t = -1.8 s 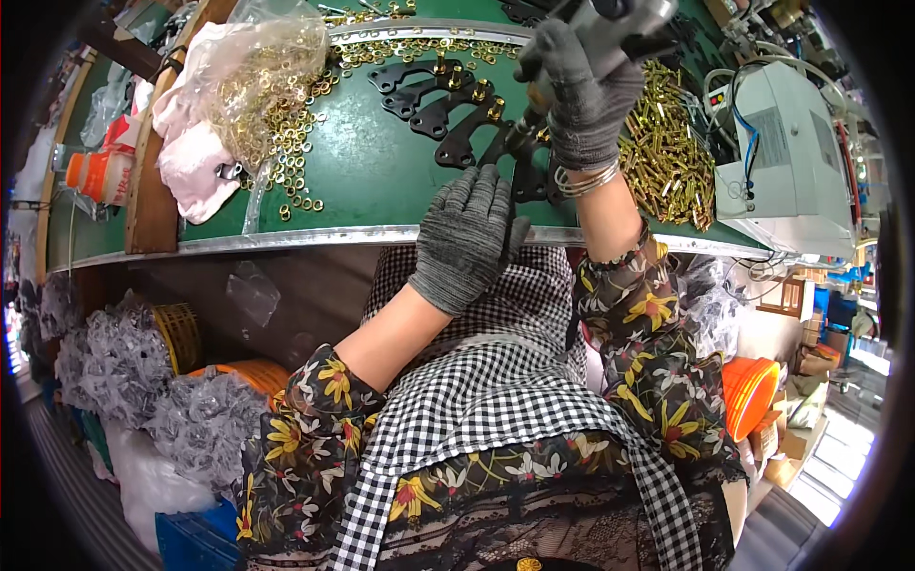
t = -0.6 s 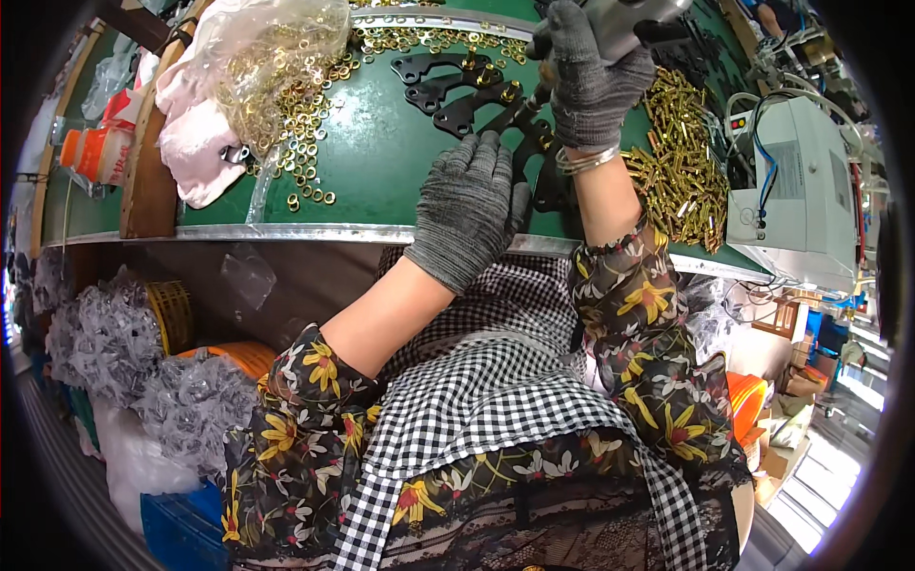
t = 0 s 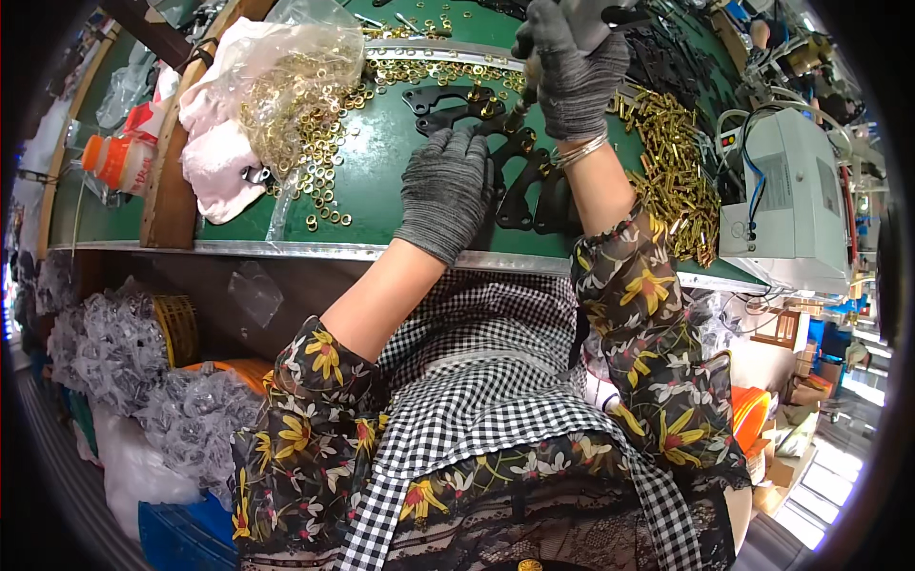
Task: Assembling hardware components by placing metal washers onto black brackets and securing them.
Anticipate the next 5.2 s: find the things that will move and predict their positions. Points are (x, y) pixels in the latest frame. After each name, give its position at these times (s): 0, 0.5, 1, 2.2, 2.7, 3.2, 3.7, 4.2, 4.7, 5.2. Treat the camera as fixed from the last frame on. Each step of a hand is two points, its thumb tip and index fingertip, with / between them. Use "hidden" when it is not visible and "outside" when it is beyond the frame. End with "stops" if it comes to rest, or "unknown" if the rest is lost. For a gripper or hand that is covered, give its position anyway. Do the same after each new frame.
silver pneumatic screwdriver: (582, 29) (567, 36) (557, 18) outside (536, 3) (624, 14) outside stops
black bracket with brass studs: (436, 94) (436, 94) (436, 94) (459, 92) (464, 91) (465, 93) hidden hidden hidden hidden
black bracket with brass studs: (450, 116) (450, 116) (473, 115) (476, 118) (476, 118) (476, 118) hidden hidden hidden hidden
black bracket with brass studs: (503, 154) (503, 154) (503, 154) (503, 154) (503, 154) (503, 154) (503, 154) (500, 186) hidden hidden
black bracket with brass studs: (581, 204) (581, 204) (581, 204) (581, 204) (581, 204) (581, 204) (581, 204) (576, 229) hidden hidden
left hand: (488, 164)/(479, 137) (479, 162)/(476, 133) (459, 132)/(454, 118) (449, 101)/(442, 92) (453, 103)/(444, 95) (447, 104)/(436, 94) (482, 122)/(481, 102) (508, 144)/(516, 123) (519, 165)/(517, 150) (541, 71)/(538, 64)
right hand: (536, 8)/outside (535, 11)/outside (507, 2)/outside outside outside outside (680, 112)/(714, 103) (521, 170)/(533, 150) (559, 155)/(563, 143) (677, 76)/(687, 75)

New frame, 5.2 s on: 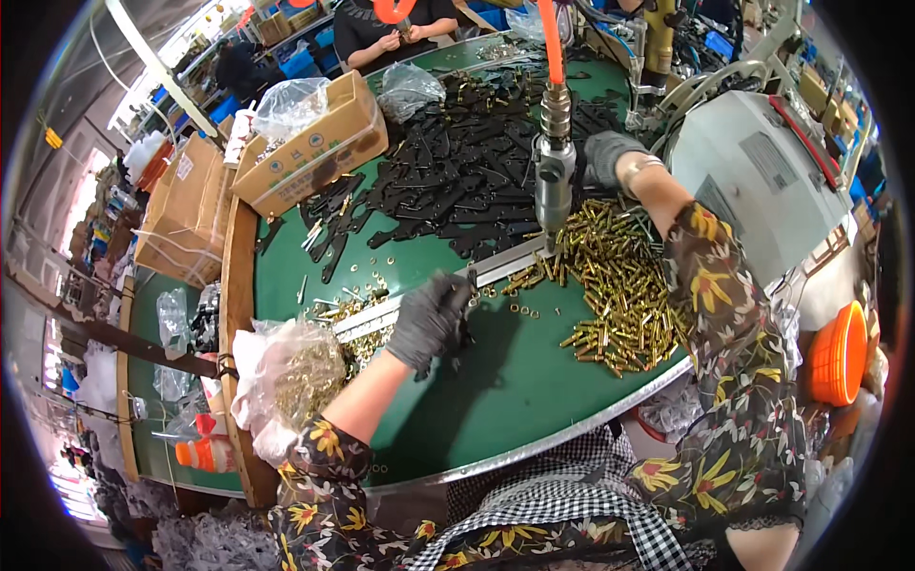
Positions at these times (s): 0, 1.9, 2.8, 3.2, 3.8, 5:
left hand: (470, 288)/(465, 281) (448, 214)/(421, 191) (445, 223)/(432, 231) (457, 275)/(442, 267) (473, 378)/(463, 371) (506, 396)/(505, 372)
right hand: (589, 172)/(599, 159) (479, 229)/(480, 199) (444, 228)/(458, 230) (469, 303)/(454, 294) (532, 386)/(526, 352) (532, 430)/(546, 386)

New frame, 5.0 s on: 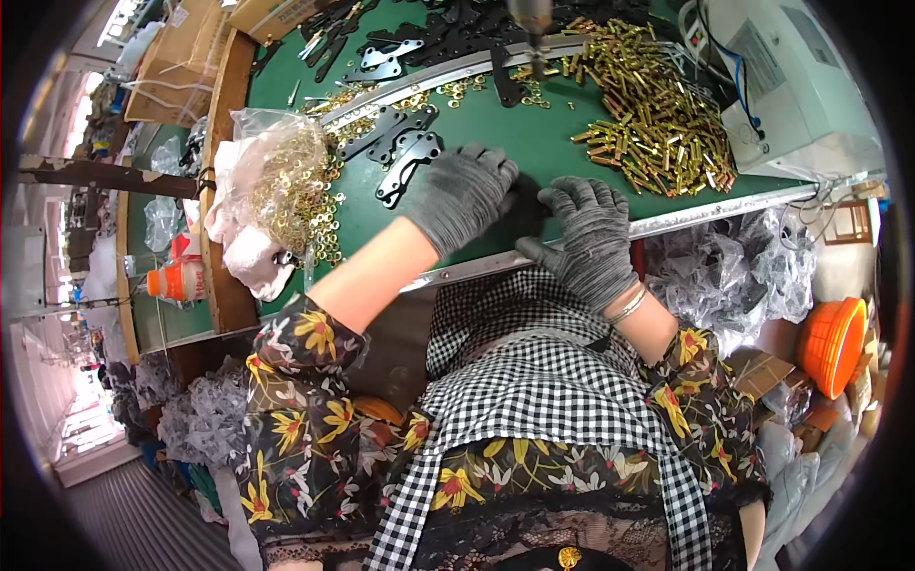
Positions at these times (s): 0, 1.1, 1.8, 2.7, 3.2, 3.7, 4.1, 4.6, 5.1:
left hand: (503, 201)/(504, 174) (487, 187)/(492, 173) (411, 176)/(391, 169) (508, 216)/(504, 189) (421, 153)/(410, 139) (406, 135)/(390, 126) (398, 138)/(397, 116) (440, 144)/(443, 122) (411, 131)/(413, 117)
right hand: (529, 243)/(551, 192) (514, 139)/(515, 131) (473, 233)/(476, 203) (532, 180)/(522, 171) (513, 175)/(509, 162) (493, 246)/(479, 205) (450, 193)/(440, 157) (450, 201)/(437, 167) (437, 190)/(435, 157)

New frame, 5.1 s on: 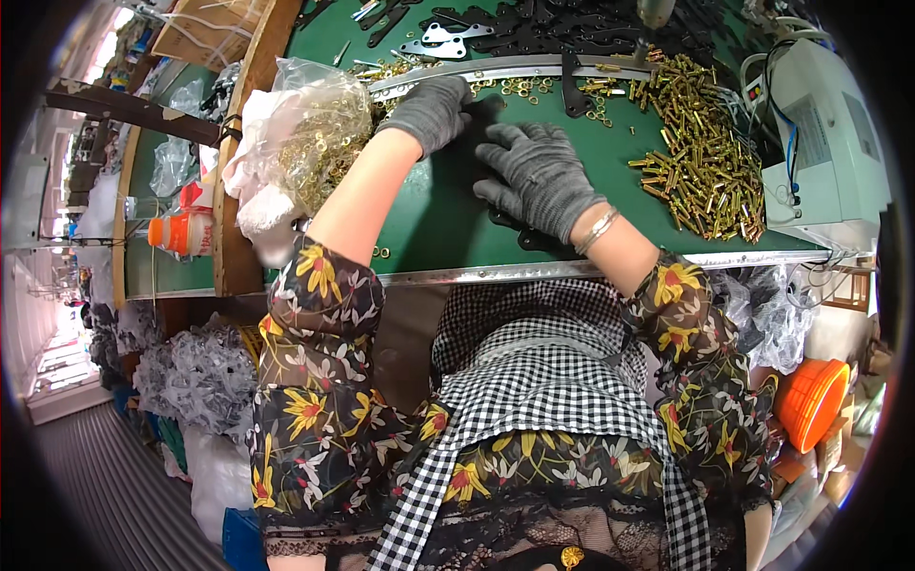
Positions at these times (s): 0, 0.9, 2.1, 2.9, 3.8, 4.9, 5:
flat black bracket: hidden hidden hidden (515, 139) (472, 130) stops
flat black bracket: hidden hidden hidden (536, 154) (486, 145) stops
flat black bracket: hidden hidden hidden (556, 186) hidden (538, 168) (537, 167)
flat black bracket: (572, 87) (572, 87) (572, 87) (572, 87) (572, 87) (573, 187) (561, 201)
left hand: (458, 117)/(462, 103) (475, 138)/(477, 124) (428, 66)/(438, 90) (549, 198)/(531, 151) (550, 221)/(539, 188) (544, 221)/(546, 194) (548, 223)/(555, 193)
right hand: (484, 183)/(485, 149) (549, 123)/(546, 98) (579, 192)/(581, 170) (589, 186)/(592, 167) (582, 167)/(586, 160) (574, 201)/(572, 219) (567, 219)/(571, 214)

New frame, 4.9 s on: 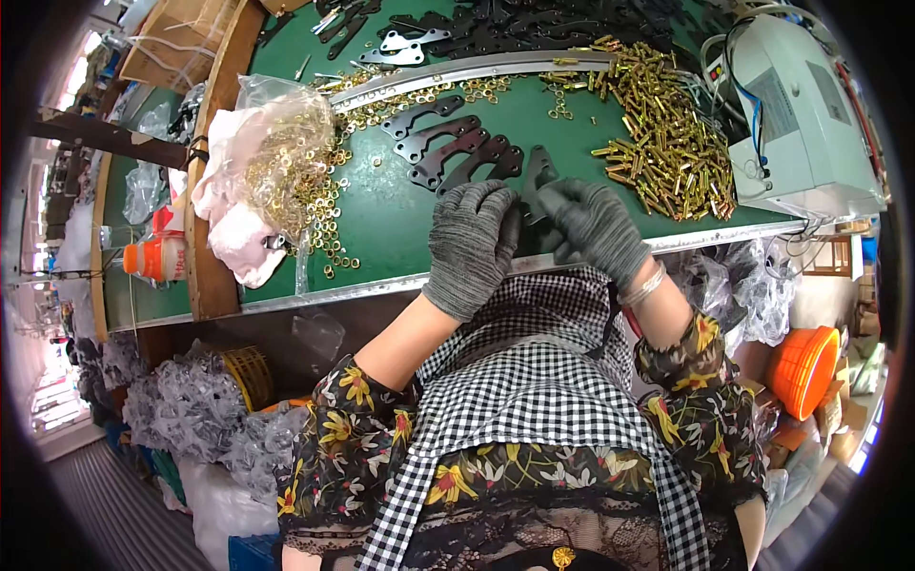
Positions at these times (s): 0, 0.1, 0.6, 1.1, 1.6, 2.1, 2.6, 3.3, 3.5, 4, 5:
flat black bracket: (538, 183) (526, 197) (531, 211) (524, 220) stops
left hand: (512, 219)/(511, 192) (516, 222)/(520, 191) (531, 218)/(524, 179) (350, 178)/(342, 172) (334, 179)/(334, 175) (442, 112)/(436, 107) (427, 107)/(422, 98) (437, 113)/(431, 104) (435, 114)/(429, 104) (441, 108)/(435, 101) (435, 103)/(432, 95)
right hand: (540, 197)/(540, 216) (535, 216)/(538, 211) (543, 184)/(536, 168) (588, 150)/(588, 138) (593, 92)/(592, 80) (559, 81)/(562, 73) (459, 95)/(459, 88) (461, 90)/(464, 92) (460, 97)/(453, 91) (467, 90)/(470, 88) (446, 89)/(481, 86)

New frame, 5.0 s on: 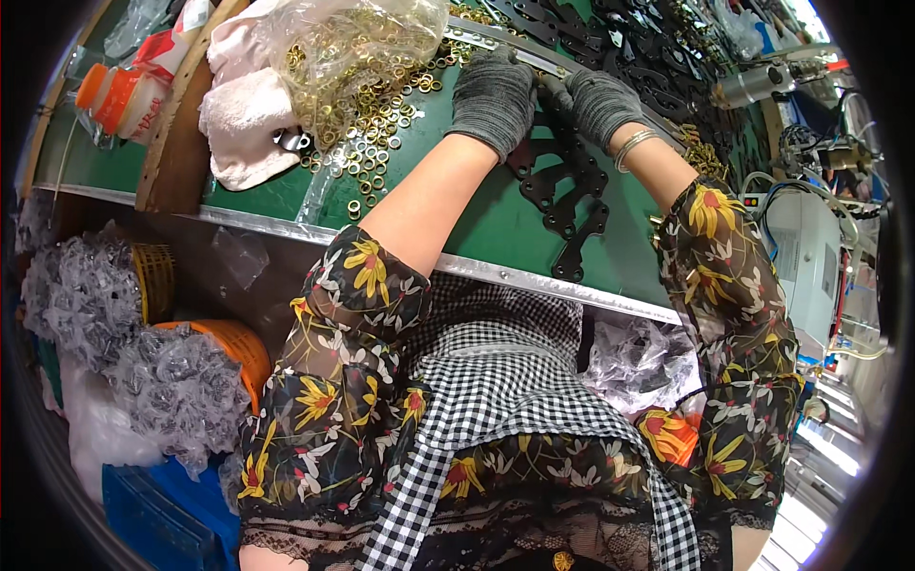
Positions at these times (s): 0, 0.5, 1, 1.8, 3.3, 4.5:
left hand: (529, 86)/(527, 78) (530, 87)/(531, 79) (530, 86)/(530, 81) (420, 77)/(407, 70) (533, 125)/(533, 113) (535, 119)/(528, 107)
right hand: (548, 81)/(569, 96) (549, 92)/(572, 107) (545, 97)/(561, 109) (639, 164)/(643, 157) (583, 126)/(577, 118) (548, 115)/(567, 126)

